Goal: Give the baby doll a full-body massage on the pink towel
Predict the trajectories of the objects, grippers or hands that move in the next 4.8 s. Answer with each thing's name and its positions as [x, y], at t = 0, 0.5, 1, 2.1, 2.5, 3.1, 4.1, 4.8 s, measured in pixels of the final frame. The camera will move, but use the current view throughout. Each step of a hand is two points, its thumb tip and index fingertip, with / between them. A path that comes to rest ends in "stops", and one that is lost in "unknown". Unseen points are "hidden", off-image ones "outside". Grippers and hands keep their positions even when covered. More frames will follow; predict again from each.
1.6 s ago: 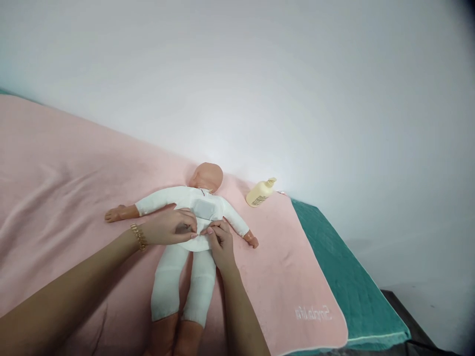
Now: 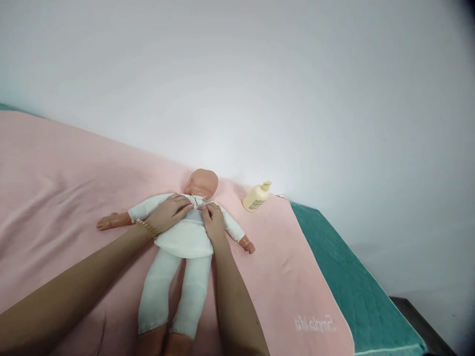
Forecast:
left hand: [194, 207]/[195, 209] [192, 206]/[195, 207] [193, 209]/[197, 205] [178, 252]/[182, 255] [182, 248]/[186, 249] [185, 231]/[190, 234] [192, 219]/[199, 212] [193, 215]/[195, 209]
right hand: [204, 206]/[197, 211] [206, 207]/[198, 209] [204, 208]/[200, 206] [198, 244]/[192, 256] [201, 241]/[192, 250] [204, 228]/[195, 237] [200, 212]/[196, 210] [199, 213]/[194, 209]

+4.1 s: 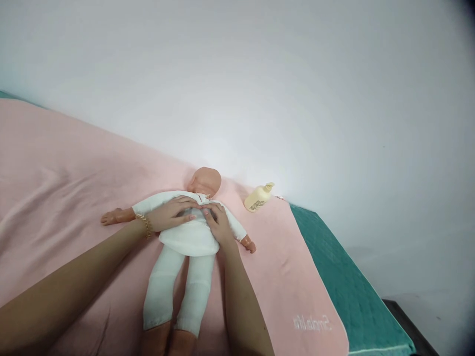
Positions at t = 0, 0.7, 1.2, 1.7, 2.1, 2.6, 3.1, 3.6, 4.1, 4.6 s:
left hand: [196, 217]/[203, 211] [196, 214]/[198, 207] [196, 215]/[199, 204] [193, 213]/[199, 207] [191, 245]/[188, 250] [194, 251]/[191, 256] [194, 238]/[189, 243] [194, 232]/[192, 234] [194, 218]/[199, 213] [197, 222]/[200, 210]
right hand: [204, 210]/[199, 208] [202, 211]/[198, 208] [201, 212]/[198, 203] [209, 216]/[205, 204] [201, 235]/[198, 247] [201, 244]/[207, 254] [204, 234]/[203, 248] [204, 228]/[197, 235] [209, 214]/[202, 214] [201, 211]/[197, 210]

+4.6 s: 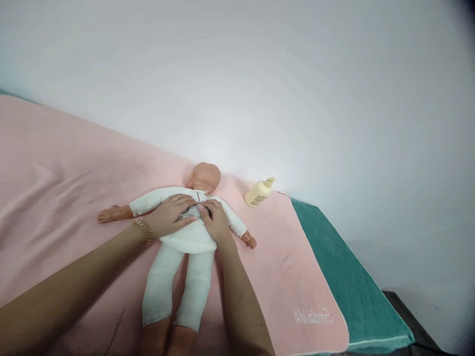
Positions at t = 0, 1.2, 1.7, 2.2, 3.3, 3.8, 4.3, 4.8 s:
left hand: [196, 218]/[199, 206] [197, 208]/[200, 198] [193, 237]/[188, 245] unknown
right hand: [200, 207]/[196, 206] [204, 207]/[201, 199] [201, 230]/[202, 247] [195, 227]/[195, 246] [206, 216]/[197, 226] [208, 204]/[202, 205] [206, 206]/[200, 202] [205, 206]/[201, 200]

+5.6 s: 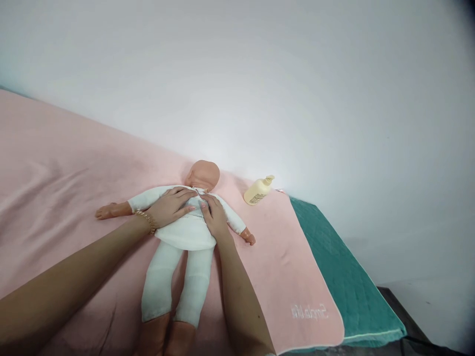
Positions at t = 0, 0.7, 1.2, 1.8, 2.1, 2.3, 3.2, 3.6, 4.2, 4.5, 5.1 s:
left hand: [195, 206]/[199, 196] [187, 251]/[188, 243] [188, 235]/[190, 232] [189, 231]/[196, 223] [189, 231]/[195, 226] [189, 208]/[198, 202] [194, 212]/[196, 199] [193, 211]/[195, 195] [192, 211]/[195, 194] [192, 211]/[196, 197] [190, 230]/[184, 240]
right hand: [202, 202]/[198, 197] [195, 232]/[198, 248] [198, 226]/[198, 239] [200, 218]/[196, 229] [199, 219]/[196, 230] [209, 207]/[202, 207] [202, 205]/[198, 200] [202, 205]/[199, 198] [198, 207]/[198, 195] [198, 207]/[196, 197] [195, 234]/[200, 249]

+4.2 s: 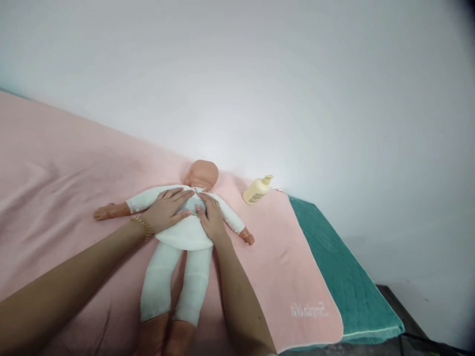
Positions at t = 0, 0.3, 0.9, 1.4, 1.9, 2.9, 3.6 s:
left hand: [191, 210]/[194, 194] [191, 210]/[195, 197] [189, 229]/[183, 240] [191, 235]/[181, 243] [190, 231]/[187, 235] [193, 209]/[196, 200] [196, 207]/[198, 200]
right hand: [197, 206]/[196, 195] [197, 206]/[195, 197] [194, 234]/[199, 249] [192, 232]/[192, 246] [195, 226]/[195, 239] [200, 205]/[199, 201] [197, 204]/[195, 201]

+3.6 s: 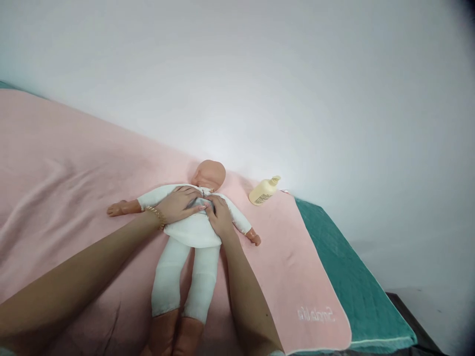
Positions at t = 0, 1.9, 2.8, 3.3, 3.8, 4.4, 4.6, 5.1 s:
right hand: [205, 203]/[203, 200] [200, 235]/[210, 248] [209, 218]/[202, 227] [213, 214]/[206, 220] [219, 204]/[211, 211] [212, 199]/[205, 204] [215, 199]/[207, 200] [214, 199]/[205, 199]

